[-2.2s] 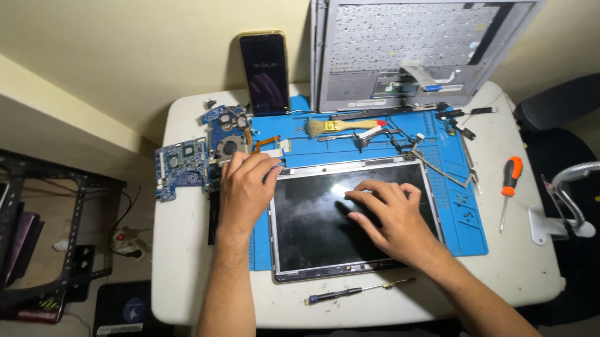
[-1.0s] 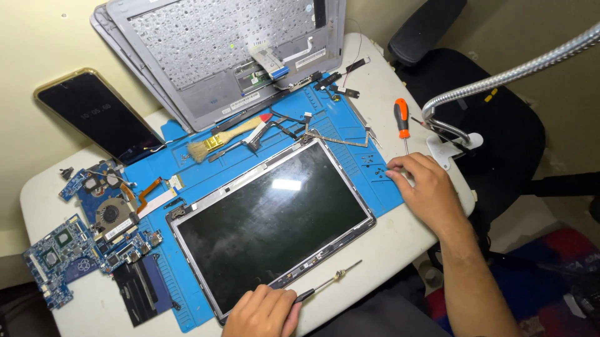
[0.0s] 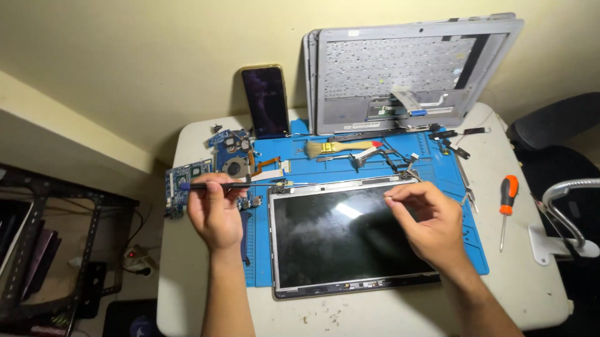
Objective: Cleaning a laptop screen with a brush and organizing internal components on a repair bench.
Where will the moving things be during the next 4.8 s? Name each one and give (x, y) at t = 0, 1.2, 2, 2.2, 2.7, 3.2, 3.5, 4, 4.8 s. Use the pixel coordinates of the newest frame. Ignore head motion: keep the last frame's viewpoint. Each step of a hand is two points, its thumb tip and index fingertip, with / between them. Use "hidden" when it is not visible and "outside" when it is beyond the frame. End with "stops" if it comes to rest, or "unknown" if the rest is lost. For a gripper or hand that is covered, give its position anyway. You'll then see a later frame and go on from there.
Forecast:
thin precision screwdriver with black and blue handle: (234, 185) (280, 194) (244, 184) (224, 182) (216, 184) (240, 178) (243, 175) (261, 172) (270, 174)
tiny black screw: (387, 198) (349, 200) (311, 175) (287, 166) (272, 172) (277, 186) (278, 186) hidden hidden
left hand: (209, 180)/(221, 182) (258, 189)/(265, 191) (219, 186)/(228, 184) (202, 182)/(209, 182) (202, 182)/(210, 182) (233, 171)/(241, 175) (239, 168)/(245, 172) (266, 166)/(266, 167) (255, 158)/(257, 163)
right hand: (389, 201)/(395, 197) (349, 203)/(365, 201) (326, 221)/(327, 200) (302, 225)/(301, 194) (285, 223)/(287, 190) stops

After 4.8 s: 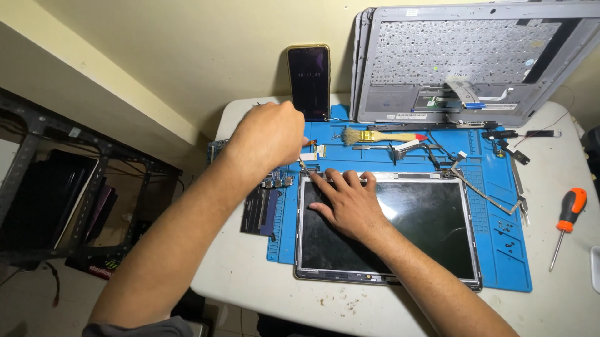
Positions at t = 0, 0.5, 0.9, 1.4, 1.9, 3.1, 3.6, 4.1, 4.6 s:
left hand: (285, 138)/(286, 143) (304, 148)/(296, 142) (302, 151)/(292, 147) (295, 145)/(285, 152) (297, 147)/(285, 152) (302, 153)/(290, 154) (298, 143)/(291, 144) (300, 152)/(294, 145) (293, 145)/(290, 144)
right hand: (311, 204)/(314, 176) (311, 203)/(314, 175) (311, 203)/(314, 176) (315, 203)/(318, 177) (316, 204)/(318, 178) (315, 203)/(318, 177) (316, 203)/(319, 178) (315, 203)/(318, 177) (327, 231)/(328, 194)

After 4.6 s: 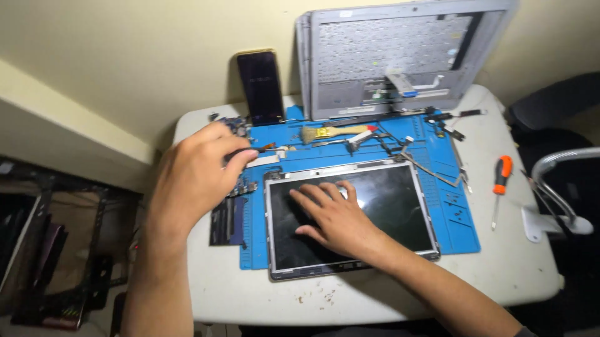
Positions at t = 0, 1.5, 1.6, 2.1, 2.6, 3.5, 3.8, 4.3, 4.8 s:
thin precision screwdriver with black and blue handle: (255, 151) (300, 193) (297, 191) (310, 198) (316, 202) (320, 202) (298, 193) (226, 174) (240, 169)
tiny black screw: hidden (434, 194) (409, 186) (366, 182) (366, 190) (372, 191) (355, 180) hidden hidden
left hand: (250, 149)/(247, 149) (285, 201)/(286, 196) (284, 201)/(283, 195) (286, 207)/(289, 203) (295, 209)/(297, 204) (300, 208)/(301, 203) (282, 200)/(281, 195) (221, 175)/(219, 172) (235, 168)/(232, 168)
right hand: (297, 230)/(294, 194) (440, 197)/(437, 195) (412, 191)/(415, 190) (367, 187)/(378, 179) (367, 192)/(376, 185) (369, 197)/(377, 182) (364, 198)/(368, 184) (343, 218)/(341, 198) (344, 220)/(341, 199)

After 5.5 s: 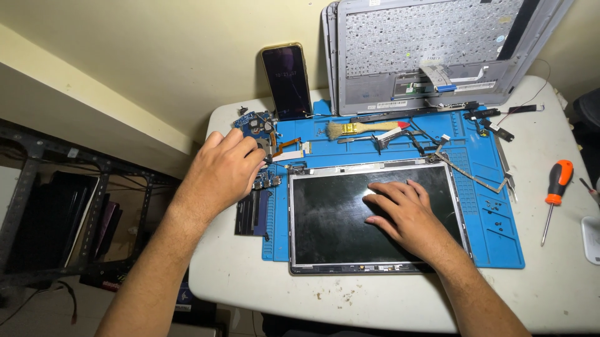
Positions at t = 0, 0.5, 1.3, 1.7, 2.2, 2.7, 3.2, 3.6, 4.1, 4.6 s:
thin precision screwdriver with black and blue handle: (268, 162) (271, 161) (296, 161) (295, 165) (298, 165) (298, 165) (299, 165) (298, 165) (299, 163) (288, 153)
left hand: (262, 160)/(258, 160) (265, 157)/(261, 159) (289, 143)/(286, 150) (288, 144)/(280, 150) (288, 144)/(279, 154) (287, 143)/(279, 151) (288, 147)/(279, 153) (288, 148)/(278, 156) (294, 144)/(285, 152) (278, 146)/(274, 148)

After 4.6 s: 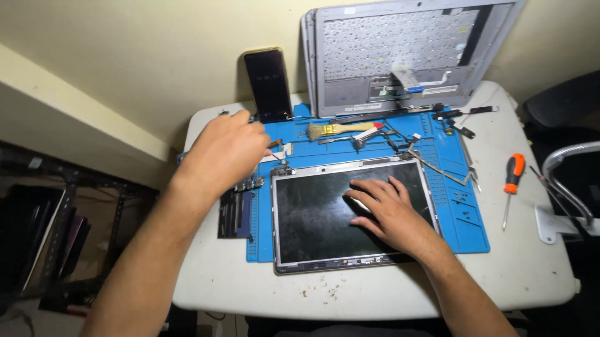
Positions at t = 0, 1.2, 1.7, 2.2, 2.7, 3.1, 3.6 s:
thin precision screwdriver with black and blue handle: (271, 153) (318, 196) (306, 189) (311, 229) (312, 230) (307, 226) (227, 182)
tiny black screw: hidden hidden (409, 202) (375, 221) (374, 222) (368, 212) hidden
left hand: (261, 146)/(256, 148) (308, 201)/(308, 194) (293, 195)/(292, 190) (294, 236)/(291, 227) (295, 237)/(293, 230) (291, 232)/(290, 227) (222, 183)/(219, 181)
right hand: (351, 221)/(346, 194) (470, 216)/(467, 211) (413, 205)/(426, 205) (374, 222)/(389, 215) (372, 225)/(388, 218) (366, 221)/(381, 205) (342, 226)/(346, 199)

